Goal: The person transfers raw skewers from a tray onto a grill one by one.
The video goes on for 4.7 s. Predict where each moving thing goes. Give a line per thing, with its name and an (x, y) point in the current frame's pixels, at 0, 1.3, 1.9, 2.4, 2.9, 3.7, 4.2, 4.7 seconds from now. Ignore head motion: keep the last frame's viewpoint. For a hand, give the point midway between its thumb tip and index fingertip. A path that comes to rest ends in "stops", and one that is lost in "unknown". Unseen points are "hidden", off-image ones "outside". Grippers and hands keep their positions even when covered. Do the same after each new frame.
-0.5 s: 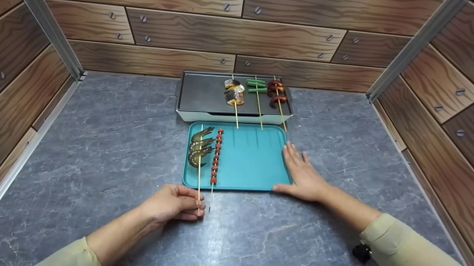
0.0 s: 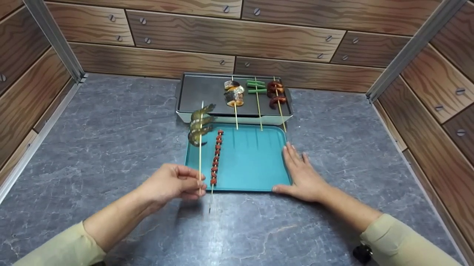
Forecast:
shrimp skewer: (201, 133) (207, 92) (213, 96) stops
left hand: (212, 185) (219, 132) (225, 132) (225, 131) (224, 129) (205, 150) (208, 185) (217, 201)

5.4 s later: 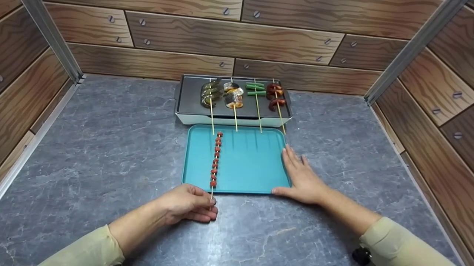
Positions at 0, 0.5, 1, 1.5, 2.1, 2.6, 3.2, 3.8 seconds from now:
red sausage slice skewer: (216, 163) (216, 164) (214, 160) (206, 157) (192, 136) (190, 111) (187, 94) (188, 94)
left hand: (224, 205) (223, 204) (222, 202) (214, 199) (201, 182) (200, 156) (202, 133) (201, 127)

